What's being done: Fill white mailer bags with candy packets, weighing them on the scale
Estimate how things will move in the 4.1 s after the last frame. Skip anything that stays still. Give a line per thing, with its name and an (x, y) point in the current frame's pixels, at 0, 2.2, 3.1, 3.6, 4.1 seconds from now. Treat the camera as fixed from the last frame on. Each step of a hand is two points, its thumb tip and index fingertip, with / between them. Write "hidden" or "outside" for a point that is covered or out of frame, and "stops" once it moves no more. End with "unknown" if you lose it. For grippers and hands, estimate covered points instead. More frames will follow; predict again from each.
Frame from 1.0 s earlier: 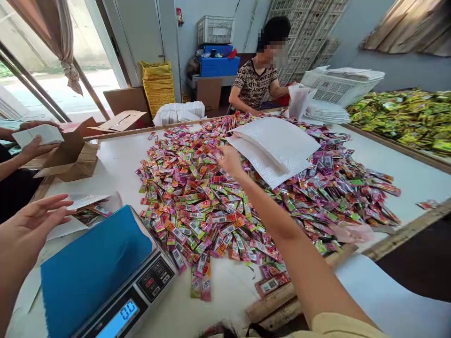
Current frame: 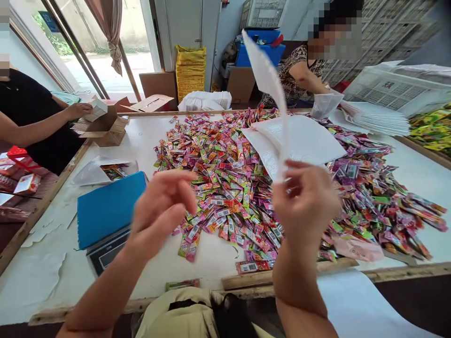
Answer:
white bubble mailer bag: (271, 94) (167, 206) (177, 194) (159, 178) (136, 157)
left hand: (176, 231)/(180, 181) (202, 251)/(199, 249) (134, 233)/(138, 231) (175, 253)/(188, 246) (91, 217)/(92, 213)
right hand: (278, 178)/(273, 179) (235, 250)/(229, 251) (168, 179)/(177, 179) unknown

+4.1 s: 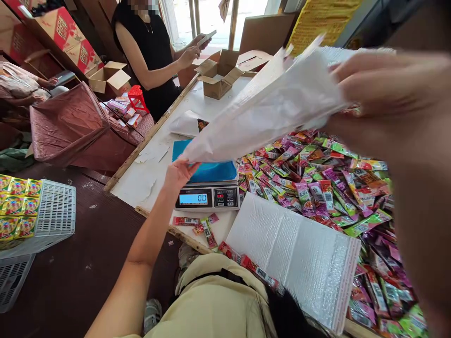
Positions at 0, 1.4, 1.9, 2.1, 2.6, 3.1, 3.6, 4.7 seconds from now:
white bubble mailer bag: (264, 111) (212, 156) (212, 156) (212, 156) (208, 154) (211, 155) stops
bunch of candy packets: (199, 226) (206, 234) (223, 231) (243, 220) (253, 168) hidden hidden hidden
left hand: (188, 159)/(187, 155) (200, 237)/(200, 233) (221, 231)/(220, 232) (239, 226)/(241, 231) (225, 235)/(226, 228) (234, 240)/(232, 233) (233, 238)/(233, 233) (234, 235)/(233, 233)
right hand: (297, 115)/(284, 126) (216, 231)/(214, 223) (226, 232)/(221, 226) (245, 225)/(242, 223) (245, 154)/(240, 142) (277, 194)/(280, 182) (287, 184)/(278, 179) (313, 180)/(315, 181)

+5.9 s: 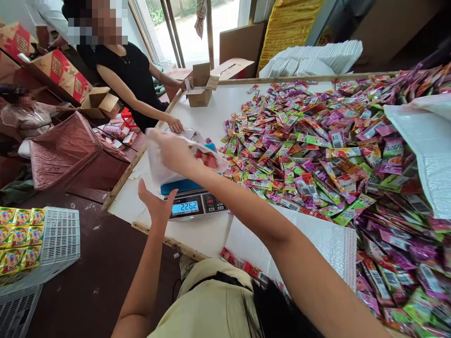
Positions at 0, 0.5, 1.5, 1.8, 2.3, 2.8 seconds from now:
white bubble mailer bag: (180, 158) (128, 145) (170, 138) stops
white bubble mailer bag: (296, 246) (296, 246) (296, 246) (296, 248) (353, 258) outside
left hand: (175, 188)/(143, 178) (143, 166)/(106, 164) (162, 143)/(154, 134) (261, 227)/(260, 204) (288, 206)/(286, 187) (275, 191)/(264, 177)

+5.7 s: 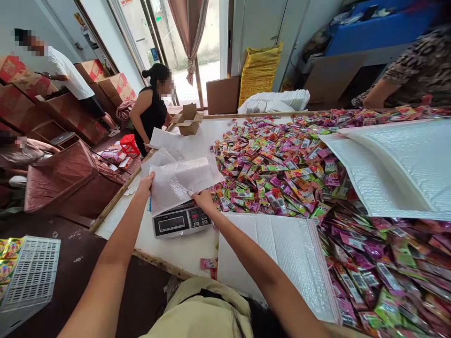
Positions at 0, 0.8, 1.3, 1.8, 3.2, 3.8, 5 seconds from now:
left hand: (158, 169)/(156, 174) (154, 185)/(142, 175) (167, 190)/(155, 178) (171, 191)/(167, 179) (158, 192)/(148, 179) (160, 193)/(151, 180) (152, 201)/(145, 192)
right hand: (188, 192)/(191, 195) (251, 222)/(252, 225) (239, 216)/(239, 219) (201, 180)/(197, 174) (251, 180)/(258, 177) (240, 179)/(243, 166) (254, 175)/(256, 171)

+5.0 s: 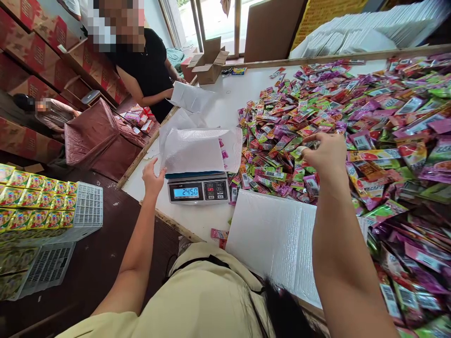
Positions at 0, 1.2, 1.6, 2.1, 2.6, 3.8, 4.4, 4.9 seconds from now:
red candy packet: hidden hidden hidden (225, 149) (248, 143) hidden hidden hidden
dark orange candy packet: hidden hidden hidden hidden hidden (227, 151) (305, 139) hidden
left hand: (165, 169)/(158, 158) (164, 169)/(158, 160) (165, 169)/(158, 160) (162, 171)/(156, 162) (162, 171)/(156, 162) (163, 171)/(157, 162) (162, 170)/(155, 160) (156, 172)/(148, 164)
right hand: (292, 149)/(298, 145) (273, 144)/(274, 140) (286, 147)/(288, 141) (221, 156)/(220, 151) (260, 142)/(267, 139) (237, 153)/(234, 151) (325, 149)/(328, 145) unknown

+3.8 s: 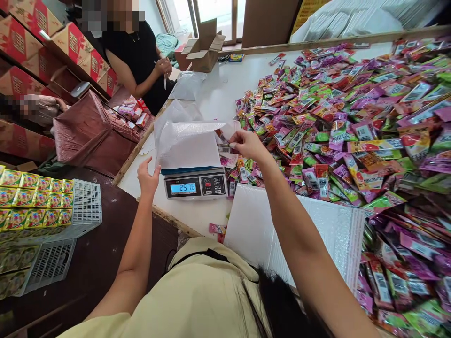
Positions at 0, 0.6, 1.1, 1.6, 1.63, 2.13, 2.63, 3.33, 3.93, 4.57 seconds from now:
dark orange candy packet: (224, 144) (306, 130) hidden hidden hidden hidden hidden hidden hidden hidden
left hand: (159, 166)/(152, 158) (158, 165)/(150, 156) (151, 168)/(143, 159) (154, 171)/(147, 163) (154, 170)/(148, 163) (165, 161)/(162, 152) (155, 165)/(149, 157) (155, 166)/(149, 159) (150, 171)/(145, 165) (152, 170)/(147, 164)
right hand: (235, 146)/(232, 144) (328, 140)/(331, 136) unknown

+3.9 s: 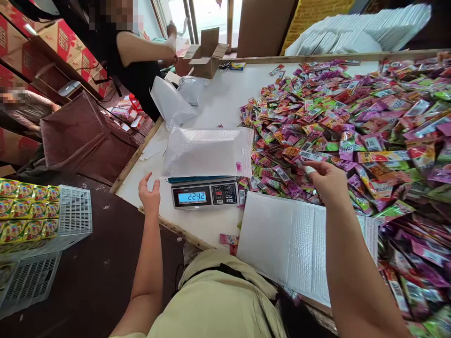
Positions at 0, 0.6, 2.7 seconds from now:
white bubble mailer bag: (207, 153) (207, 153) (249, 157)
left hand: (158, 179)/(152, 173) (160, 178)/(153, 171) (230, 96)/(225, 100)
right hand: (306, 170)/(304, 164) (314, 174)/(317, 173) unknown

